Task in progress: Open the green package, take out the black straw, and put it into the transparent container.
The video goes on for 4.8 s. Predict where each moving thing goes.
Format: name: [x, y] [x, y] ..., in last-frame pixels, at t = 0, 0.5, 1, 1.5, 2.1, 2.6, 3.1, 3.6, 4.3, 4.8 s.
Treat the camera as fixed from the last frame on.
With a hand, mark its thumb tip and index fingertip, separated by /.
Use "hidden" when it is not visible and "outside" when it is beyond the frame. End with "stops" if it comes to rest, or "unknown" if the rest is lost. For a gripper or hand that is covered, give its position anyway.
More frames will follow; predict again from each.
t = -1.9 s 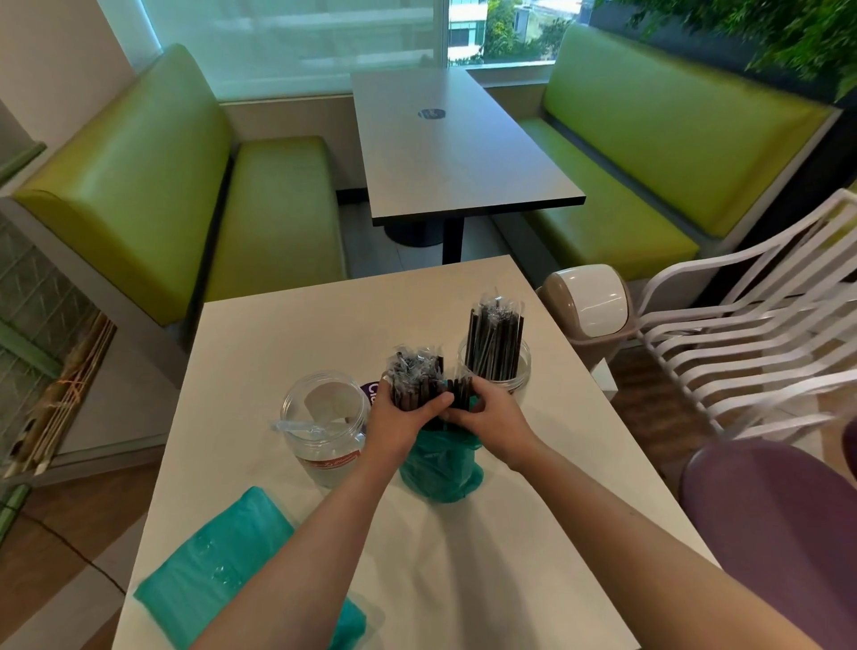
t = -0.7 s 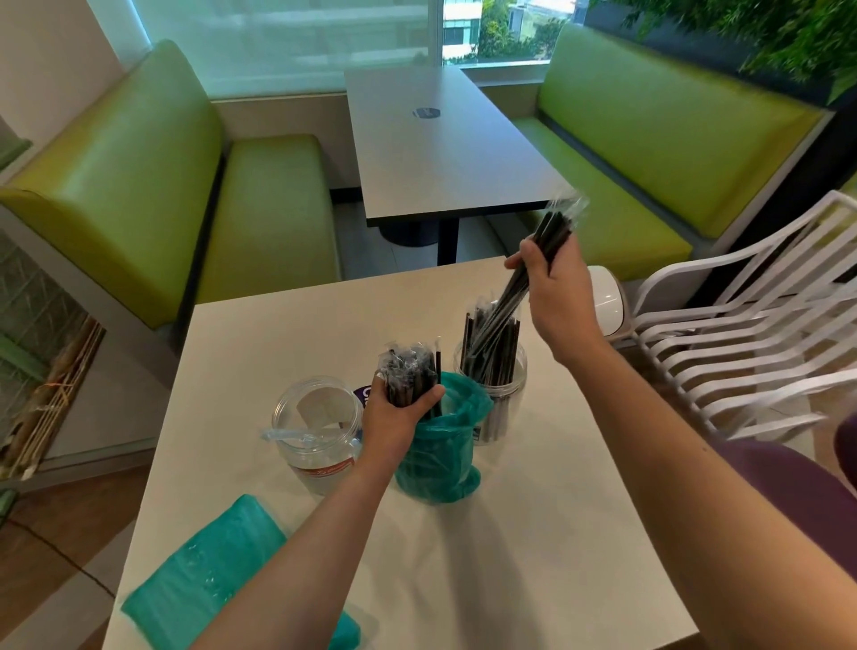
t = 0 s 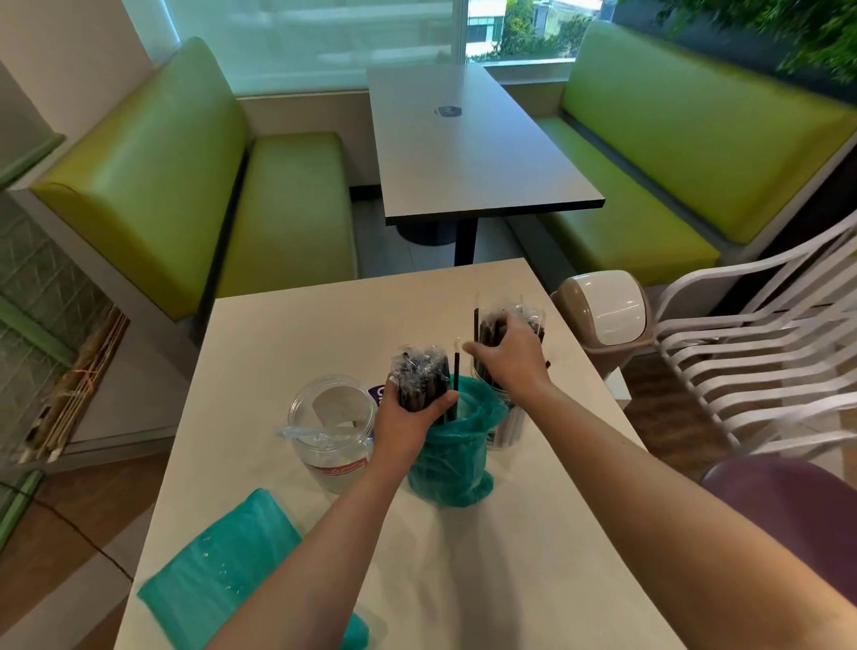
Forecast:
open green plastic bag: [453, 453] [453, 452] [453, 453] [449, 456] [451, 469] [454, 472] [458, 477] [457, 460] stops
small bunch of black straws: hidden hidden hidden hidden [467, 388] [479, 394] [482, 397] [496, 359] [499, 337] [494, 345]
right hand: [465, 340]/[487, 322] [494, 355]/[520, 313] [492, 335]/[497, 323] [476, 376]/[480, 361] [455, 390]/[452, 378] [466, 393]/[465, 385] [469, 394]/[473, 380] [493, 323]/[494, 317] [491, 309]/[500, 294] [468, 325]/[487, 297]

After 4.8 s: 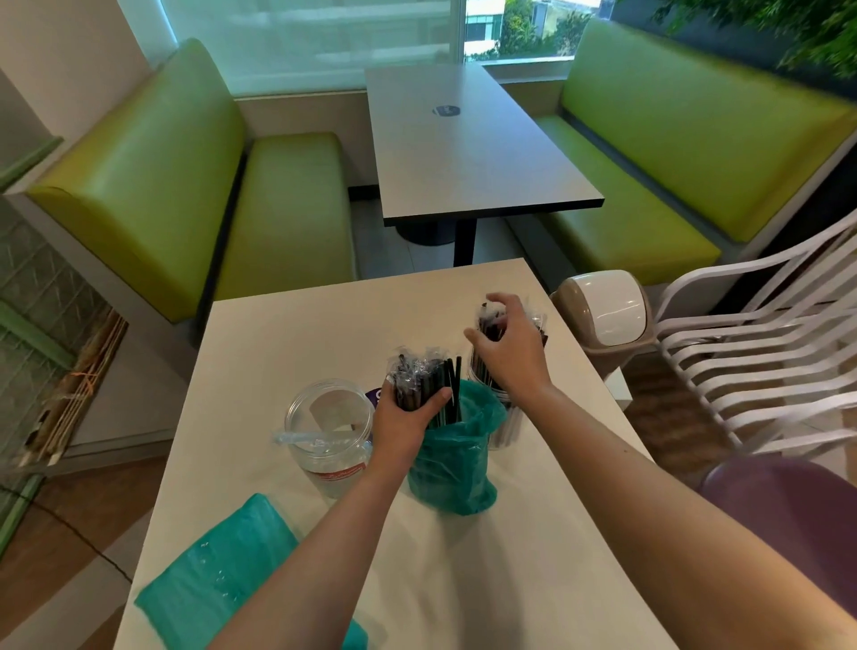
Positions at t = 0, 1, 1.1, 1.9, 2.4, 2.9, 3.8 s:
open green plastic bag: [453, 458] [448, 464] [447, 468] [451, 478] [452, 471] stops
small bunch of black straws: hidden hidden hidden [476, 395] [497, 371] [554, 280] [497, 353]
right hand: [466, 328]/[485, 300] [461, 394]/[469, 383] [451, 402]/[469, 369] [459, 399]/[456, 386] [487, 361]/[478, 366] [561, 238]/[552, 243] [482, 333]/[487, 330]

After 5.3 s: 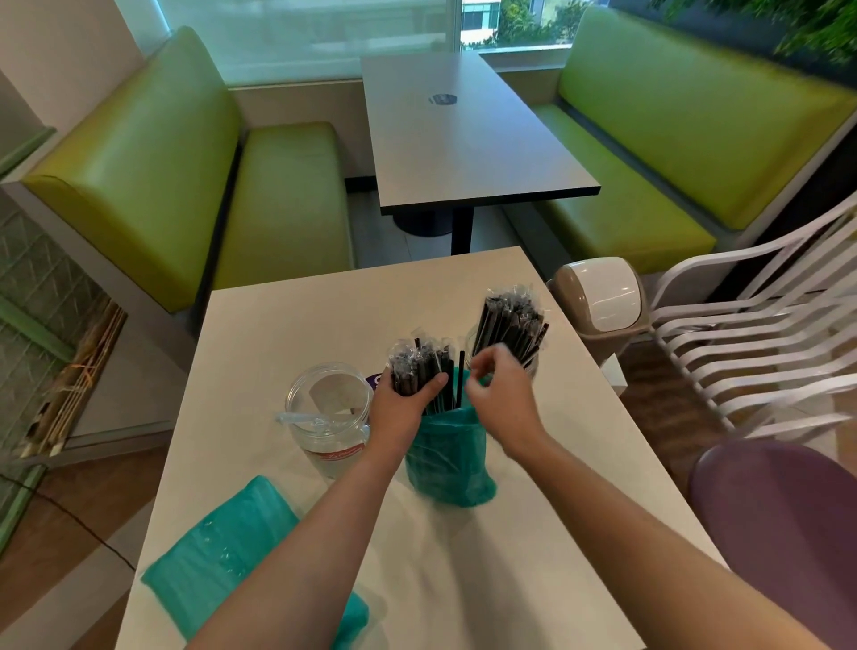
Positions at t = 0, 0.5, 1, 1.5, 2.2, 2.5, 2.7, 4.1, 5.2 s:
small bunch of black straws: hidden hidden [476, 385] [514, 332] [519, 344] hidden hidden hidden hidden
left hand: [447, 375]/[415, 364] [452, 385]/[423, 372] [454, 382]/[425, 371] [452, 378]/[422, 367] [450, 377]/[421, 365] [449, 376]/[420, 366] [451, 375]/[421, 363] [451, 439]/[428, 388] [454, 428]/[426, 384]
right hand: [468, 377]/[470, 365] [443, 399]/[458, 385] [459, 387]/[458, 376] [516, 291]/[509, 297] [504, 342]/[528, 339] [500, 332]/[532, 282] [498, 336]/[500, 301] [462, 415]/[443, 374] [457, 394]/[455, 381]

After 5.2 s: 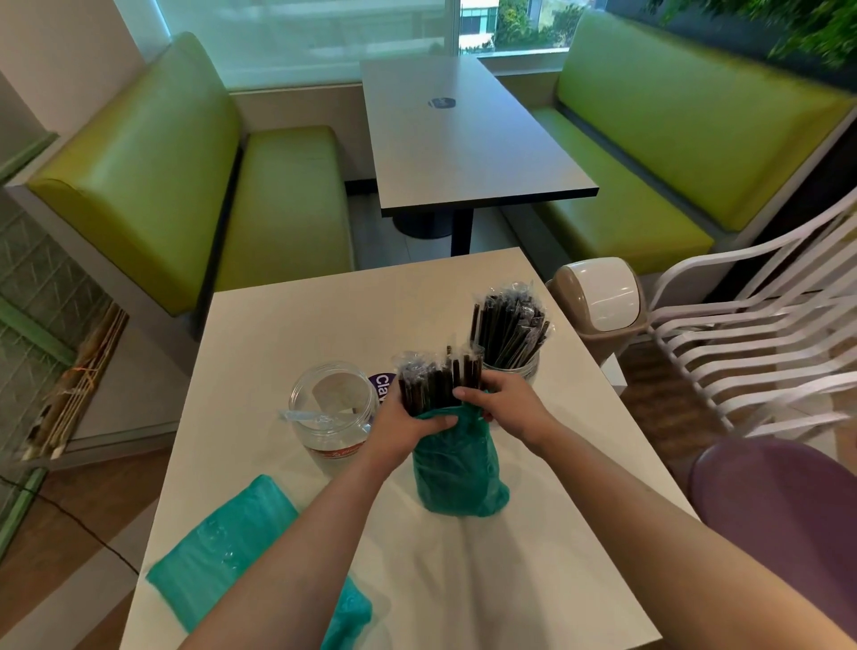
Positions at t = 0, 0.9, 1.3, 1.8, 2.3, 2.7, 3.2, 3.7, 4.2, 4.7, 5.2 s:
open green plastic bag: [458, 462] [454, 460] [448, 459] [448, 444] [445, 442] [442, 438] [440, 436] [442, 437] [443, 437] stops
small bunch of black straws: [467, 374] [477, 366] [477, 367] [502, 308] [504, 293] [489, 318] [490, 329] hidden hidden hidden hidden
left hand: [456, 425]/[428, 383] [457, 398]/[438, 379] [458, 399]/[436, 376] [456, 391]/[434, 377] stops
right hand: [459, 391]/[456, 379] [455, 374]/[463, 358] [455, 374]/[459, 369] [498, 278]/[493, 274] [494, 269]/[504, 269] [464, 284]/[484, 270] [464, 298]/[475, 291] [474, 321]/[495, 282] [507, 312]/[507, 293] [494, 324]/[483, 301] [465, 379]/[459, 371]

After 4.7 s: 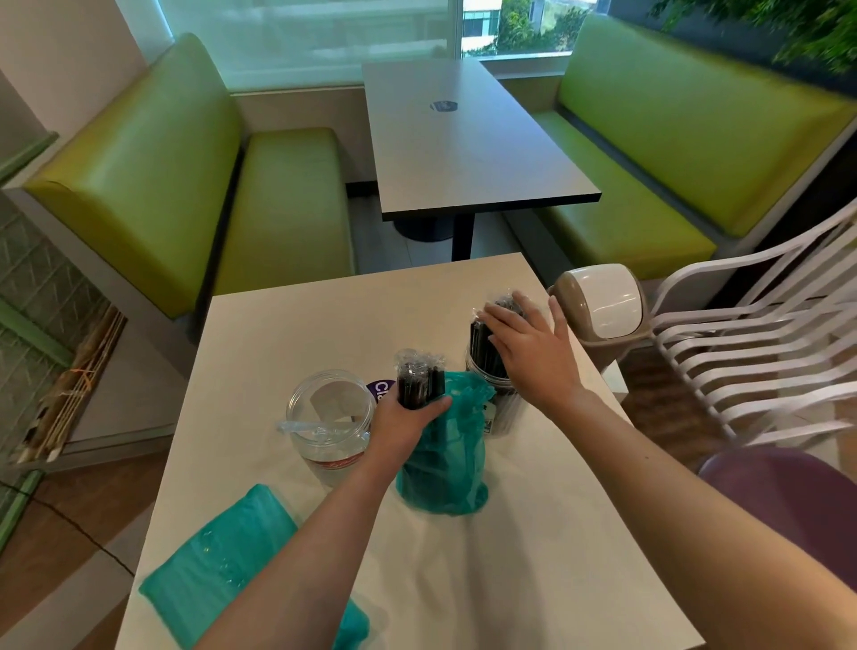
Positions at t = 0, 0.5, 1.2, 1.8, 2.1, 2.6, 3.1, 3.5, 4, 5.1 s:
open green plastic bag: [445, 450] [445, 455] [453, 475] [447, 475] [445, 468] [448, 457] [445, 456] [446, 456] [447, 455] [450, 471]
small bunch of black straws: hidden hidden hidden [473, 387] [484, 364] [522, 277] [484, 337] [487, 343] hidden hidden
left hand: [451, 398]/[428, 383] [453, 399]/[433, 384] [454, 393]/[443, 387] [451, 391]/[440, 384] [452, 386]/[435, 380] [453, 380]/[434, 372] [451, 382]/[434, 376] [453, 381]/[434, 374] [452, 379]/[433, 372] [459, 389]/[442, 385]
right hand: [495, 334]/[484, 310] [466, 390]/[459, 381] [438, 412]/[437, 398] [453, 399]/[453, 378] [476, 350]/[471, 348] [514, 248]/[518, 243] [463, 339]/[485, 325] [473, 334]/[471, 326] [490, 334]/[492, 314] [451, 421]/[451, 396]

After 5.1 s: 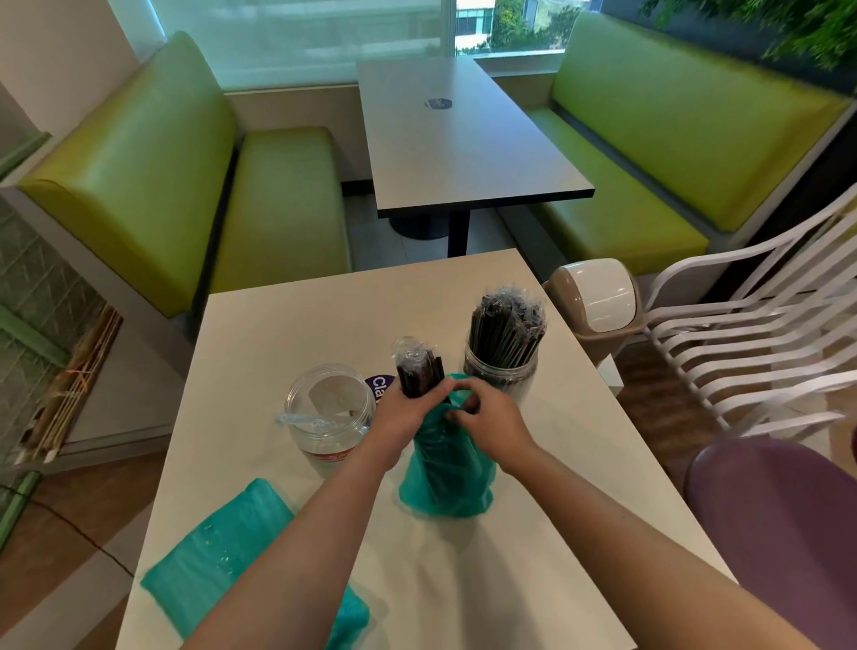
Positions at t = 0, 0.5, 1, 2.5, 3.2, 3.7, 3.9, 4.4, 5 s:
small bunch of black straws: hidden hidden [455, 375] [517, 269] [485, 332] hidden hidden hidden hidden
left hand: [456, 381]/[439, 377] [452, 407]/[442, 385] [454, 401]/[438, 375] [456, 391]/[439, 375] [456, 392]/[437, 375] [455, 391]/[435, 375] [455, 391]/[435, 375] [454, 391]/[437, 375] [447, 382]/[436, 378]
right hand: [448, 412]/[448, 388] [454, 393]/[449, 378] [437, 388]/[447, 377] [512, 239]/[514, 238] [474, 302]/[467, 293] [486, 327]/[477, 306] [492, 323]/[480, 300] [479, 335]/[475, 311] [451, 395]/[451, 382]

